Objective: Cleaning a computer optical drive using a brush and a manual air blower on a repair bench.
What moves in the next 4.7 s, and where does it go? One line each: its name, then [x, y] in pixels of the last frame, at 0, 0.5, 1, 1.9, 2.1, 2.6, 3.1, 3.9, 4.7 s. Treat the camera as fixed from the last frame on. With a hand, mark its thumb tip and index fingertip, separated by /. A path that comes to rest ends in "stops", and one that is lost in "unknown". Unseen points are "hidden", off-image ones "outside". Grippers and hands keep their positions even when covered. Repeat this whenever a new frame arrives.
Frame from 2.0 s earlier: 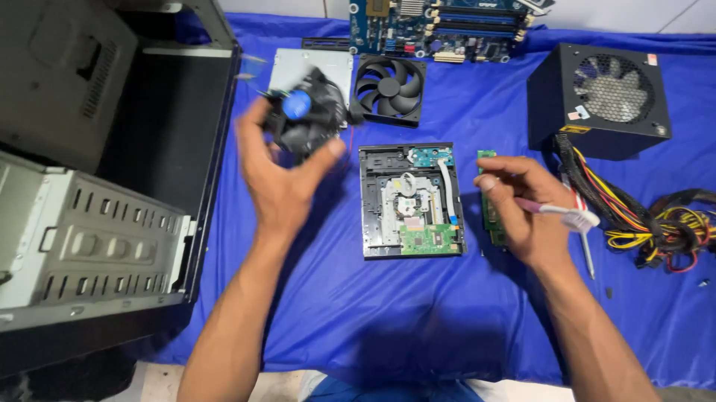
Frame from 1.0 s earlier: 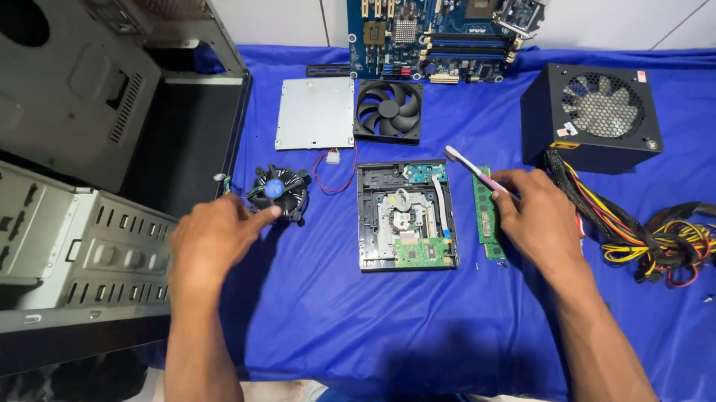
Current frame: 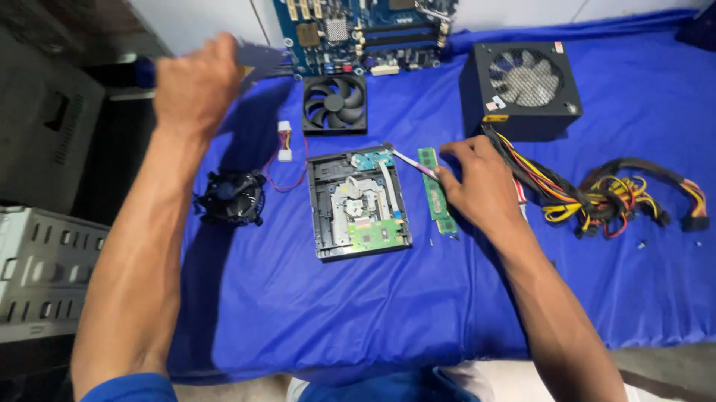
metal optical drive cover plate: [246, 65] [364, 119] [372, 161] [375, 133] [457, 82] [422, 104] [365, 201] [345, 199] [342, 197]
left hand: [219, 56]/[221, 56] [280, 122]/[288, 119] [320, 201]/[320, 184] [295, 183]/[301, 171] [293, 158]/[295, 134] [372, 183]/[372, 158] [313, 135]/[329, 151] [326, 222]/[319, 194] [341, 241]/[323, 196]
right hand: [439, 171]/[442, 150] [418, 181]/[418, 155] [428, 154]/[421, 136] [433, 160]/[457, 134] [468, 145]/[503, 107] [436, 163]/[476, 118] [410, 199]/[414, 154] [415, 231]/[386, 196] [410, 225]/[383, 192]

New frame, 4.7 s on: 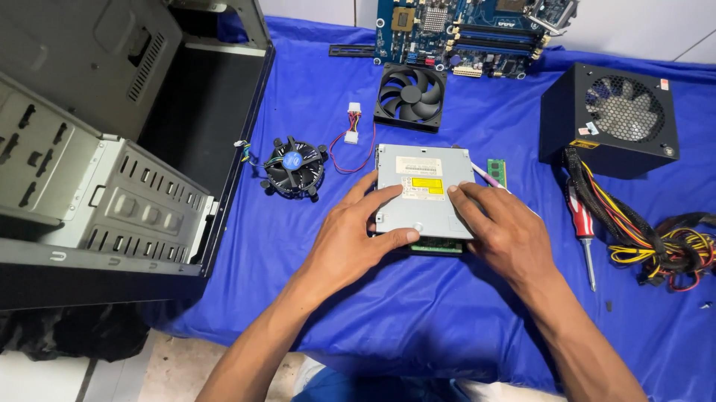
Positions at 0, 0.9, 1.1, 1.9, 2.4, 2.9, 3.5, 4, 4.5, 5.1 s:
left hand: [418, 236]/[401, 187] [417, 241]/[399, 191] [416, 241]/[399, 192] [413, 250]/[403, 206] [407, 250]/[403, 219] [408, 248]/[404, 218] [395, 248]/[395, 209] [399, 247]/[390, 205] [394, 244]/[390, 202] [402, 241]/[378, 187]
right hand: [469, 233]/[456, 194] [467, 233]/[456, 197] [465, 232]/[456, 203] [445, 254]/[447, 194] [441, 253]/[448, 198] [451, 248]/[459, 217] [445, 250]/[451, 217] [444, 257]/[447, 209] [464, 229]/[461, 189] [461, 233]/[469, 208]

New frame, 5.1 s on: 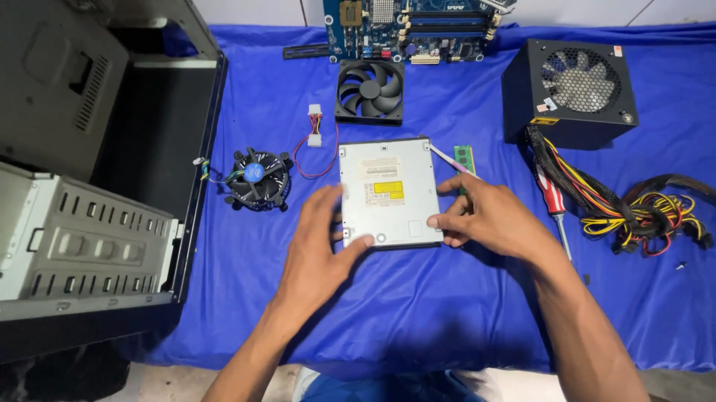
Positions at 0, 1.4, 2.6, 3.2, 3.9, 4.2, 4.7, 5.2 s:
small silver screw: hidden [467, 245] hidden [429, 233] [435, 226] [435, 225] [438, 228] [442, 226]
left hand: [372, 240]/[342, 188] [422, 262]/[434, 214] [418, 264]/[432, 218] [420, 257]/[421, 197] [419, 251]/[416, 203] [418, 257]/[418, 204] [408, 254]/[404, 205] [414, 239]/[404, 205]
right hand: [432, 225]/[439, 197] [492, 219]/[485, 217] [451, 239]/[459, 237] [433, 232]/[429, 229] [439, 227]/[434, 224] [439, 227]/[435, 224] [444, 233]/[439, 227] [450, 233]/[446, 228]

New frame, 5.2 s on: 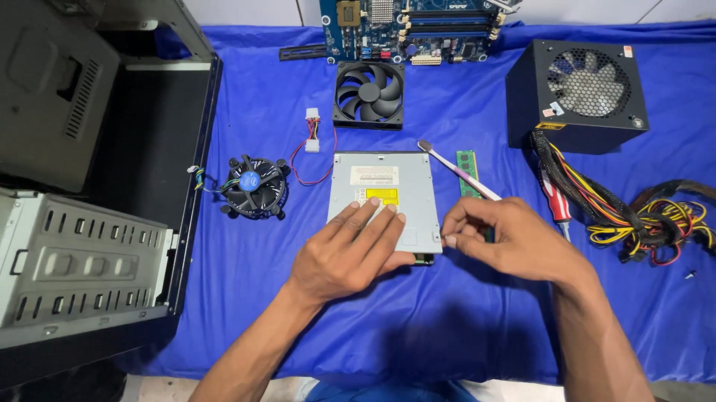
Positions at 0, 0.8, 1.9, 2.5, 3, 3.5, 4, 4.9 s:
screwdriver with flag-pattern handle: [562, 219] [562, 219] [562, 219] [562, 219] [562, 219] [555, 202] [550, 189] [564, 224]
small silver screw: [444, 238] [447, 223] [456, 215] [429, 249] stops
left hand: [415, 254]/[404, 219] [419, 248]/[402, 217] [408, 272]/[393, 246] [414, 264]/[417, 227] [414, 265]/[417, 227] [414, 262]/[425, 245] [413, 266]/[430, 248] [409, 266]/[431, 249]
right hand: [452, 246]/[448, 240] [456, 224]/[450, 220] [461, 218]/[458, 218] [433, 250]/[429, 248] [440, 245]/[434, 237] [534, 187]/[549, 181] [550, 190]/[573, 193] [561, 183]/[567, 186]

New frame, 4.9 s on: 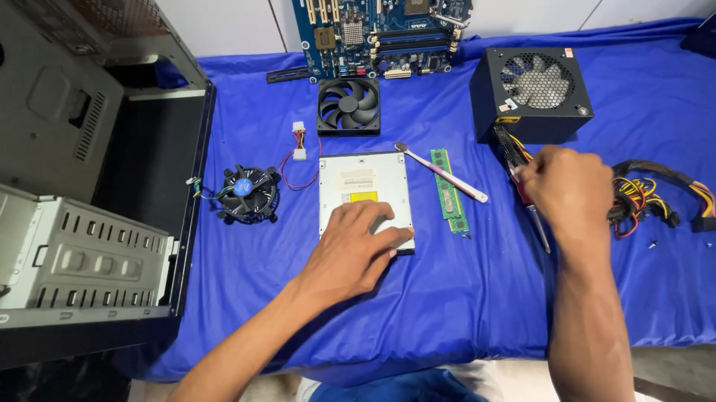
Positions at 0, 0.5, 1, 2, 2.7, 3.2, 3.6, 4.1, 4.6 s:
screwdriver with flag-pattern handle: [531, 208] [498, 195] [448, 176] [408, 171] [405, 180] [405, 183] [400, 187] [391, 182] [393, 185]
left hand: [390, 252]/[408, 234] [394, 226]/[398, 204] [393, 225]/[397, 196] stops
right hand: [525, 171]/[532, 174] [513, 169]/[520, 165] [460, 189]/[463, 137] [425, 199]/[444, 127] [421, 206]/[436, 138] [421, 207]/[437, 144] [430, 200]/[434, 158] [443, 195]/[431, 144] [441, 199]/[432, 152]

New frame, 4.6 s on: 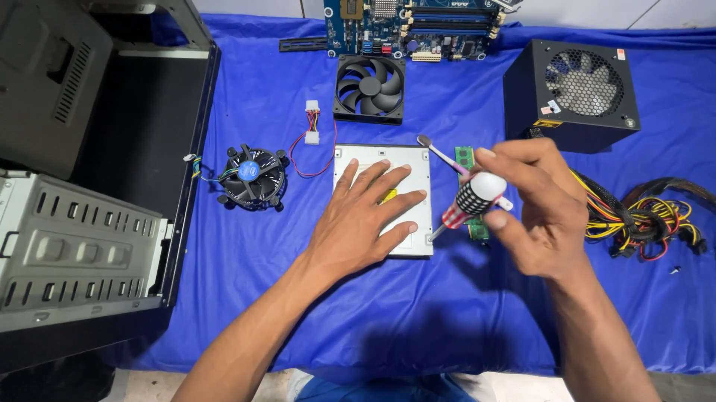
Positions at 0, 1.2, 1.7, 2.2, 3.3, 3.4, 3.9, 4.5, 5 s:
screwdriver with flag-pattern handle: [462, 208] [461, 212] [475, 216] [466, 207] [468, 217] stops
left hand: [413, 226]/[421, 197] [457, 228]/[460, 189] [470, 238]/[474, 178] [463, 218]/[467, 189] [470, 241]/[472, 186] [466, 232]/[464, 186] [471, 244]/[471, 193] [467, 243]/[467, 199] [456, 229]/[455, 201]
right hand: [491, 215]/[483, 158] [479, 204]/[481, 166] [461, 209]/[489, 165] [478, 200]/[480, 155] [477, 216]/[489, 169] [496, 209]/[479, 166] [470, 229]/[477, 174] [474, 228]/[479, 172] [464, 217]/[479, 171]

